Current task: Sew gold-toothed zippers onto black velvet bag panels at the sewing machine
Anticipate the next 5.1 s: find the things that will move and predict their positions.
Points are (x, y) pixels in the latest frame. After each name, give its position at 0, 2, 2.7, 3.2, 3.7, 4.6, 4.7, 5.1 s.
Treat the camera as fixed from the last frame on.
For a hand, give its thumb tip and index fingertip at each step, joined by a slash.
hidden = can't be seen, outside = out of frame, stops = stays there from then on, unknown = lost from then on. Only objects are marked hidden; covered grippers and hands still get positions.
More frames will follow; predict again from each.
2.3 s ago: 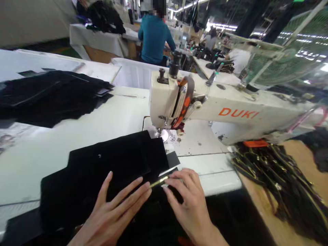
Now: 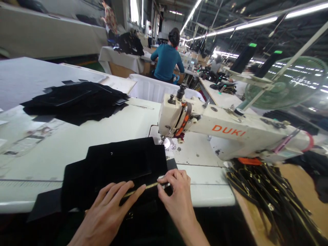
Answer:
black velvet panel with gold zipper: (120, 167) (137, 133) stops
black velvet panel with gold ring and leather patch: (136, 219) (122, 180) (117, 177) (117, 177) (115, 178) stops
metal thread snips: (292, 135) hidden hidden (173, 148) hidden hidden hidden hidden
left hand: (117, 202)/(143, 188) (176, 172)/(164, 157) (159, 159)/(160, 147) (158, 155)/(161, 150) (154, 153)/(157, 151) stops

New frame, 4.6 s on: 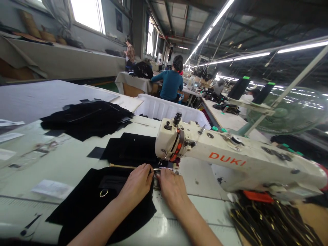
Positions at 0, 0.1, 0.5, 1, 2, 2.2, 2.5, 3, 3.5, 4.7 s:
black velvet panel with gold ring and leather patch: (102, 203) (102, 202) (104, 203) (104, 203) (104, 202) (104, 202) (104, 203) (102, 191) (103, 186) (96, 189)
left hand: (151, 173)/(152, 175) (151, 173)/(152, 175) (151, 173)/(152, 175) (153, 172)/(151, 172) (153, 174)/(151, 174) (153, 174)/(151, 173) (154, 174)/(152, 173) (151, 172)/(147, 170) (149, 168)/(147, 169) (132, 164)/(130, 169)
right hand: (161, 176)/(162, 176) (162, 175)/(162, 176) (160, 174)/(161, 177) (161, 171)/(163, 174) (159, 174)/(160, 176) (159, 174)/(160, 177) (158, 174)/(160, 176) (164, 167)/(162, 171) (153, 173)/(155, 174) (143, 168)/(146, 170)

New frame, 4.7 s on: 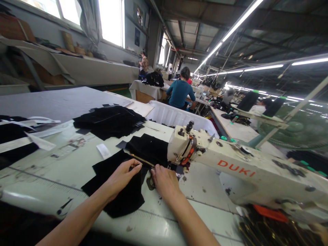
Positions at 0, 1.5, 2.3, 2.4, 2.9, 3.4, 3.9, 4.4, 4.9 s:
black velvet panel with gold zipper: (149, 151) (152, 155) (150, 156) (150, 156) (149, 155) (148, 156) (147, 157) stops
black velvet panel with gold ring and leather patch: (115, 183) (111, 198) (77, 212) (76, 212) (67, 225) (63, 228) (61, 233) (60, 236) (58, 235)
left hand: (146, 164)/(143, 169) (146, 170)/(141, 172) (125, 173)/(128, 172) (123, 174)/(127, 172) (100, 175)/(109, 174) (99, 178)/(109, 175) (93, 185)/(104, 180) (90, 184)/(103, 181) (86, 184)/(96, 183)
right hand: (154, 170)/(156, 172) (146, 172)/(148, 173) (136, 171)/(139, 173) (136, 171)/(139, 173) (130, 174)/(135, 175) (128, 175)/(133, 174) (127, 174)/(130, 176) (126, 178)/(130, 178) (129, 179)/(131, 181)

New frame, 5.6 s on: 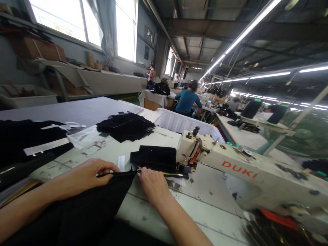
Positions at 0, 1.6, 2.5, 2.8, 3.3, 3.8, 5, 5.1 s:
black velvet panel with gold zipper: (156, 159) (156, 160) (158, 156) (161, 173) (179, 229) (176, 227) (187, 212) (189, 211)
black velvet panel with gold ring and leather patch: (87, 215) hidden (112, 174) (112, 174) (112, 174) (112, 174) (129, 184) (140, 187)
metal thread snips: hidden hidden (320, 196) (313, 191) stops
right hand: (140, 175)/(143, 175) (139, 176)/(140, 177) outside (214, 196)/(204, 193) (178, 194)/(177, 180) (177, 193)/(178, 194) (177, 194)/(175, 183) (177, 194)/(174, 183)

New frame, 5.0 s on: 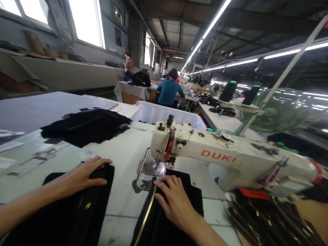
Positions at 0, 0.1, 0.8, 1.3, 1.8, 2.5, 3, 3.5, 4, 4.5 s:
black velvet panel with gold zipper: (169, 213) (172, 212) (179, 195) (179, 189) (178, 188) (178, 190) stops
black velvet panel with gold ring and leather patch: (72, 212) (92, 210) (130, 185) (132, 177) (133, 174) stops
left hand: (107, 175)/(112, 163) (118, 183)/(123, 173) (144, 203)/(155, 180) (147, 199)/(159, 178) (147, 197)/(157, 175) (146, 191)/(158, 177) stops
right hand: (158, 195)/(155, 183) (158, 195)/(154, 184) (156, 195)/(154, 179) (157, 191)/(155, 179) (159, 187)/(155, 180) (159, 186)/(155, 178) (160, 185)/(155, 179) (159, 187)/(155, 179) stops

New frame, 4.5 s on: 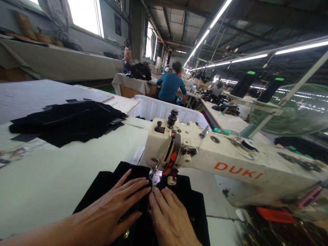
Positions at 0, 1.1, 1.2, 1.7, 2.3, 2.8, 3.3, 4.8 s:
black velvet panel with gold zipper: (178, 213) (178, 213) (179, 211) (179, 204) (179, 204) (177, 207) (182, 234) (186, 240)
black velvet panel with gold ring and leather patch: (114, 203) (113, 203) (113, 203) (119, 192) (120, 190) (117, 191) (98, 219) (99, 215)
left hand: (137, 210)/(153, 190) (136, 217)/(152, 190) (137, 220)/(154, 191) (141, 201)/(155, 180) (140, 201)/(156, 179) (141, 199)/(157, 180) outside/(130, 243) outside/(132, 239)
right hand: (155, 205)/(148, 193) (156, 203)/(150, 191) (157, 200)/(152, 188) (160, 189)/(154, 177) (161, 188)/(154, 176) (161, 185)/(154, 174) outside outside

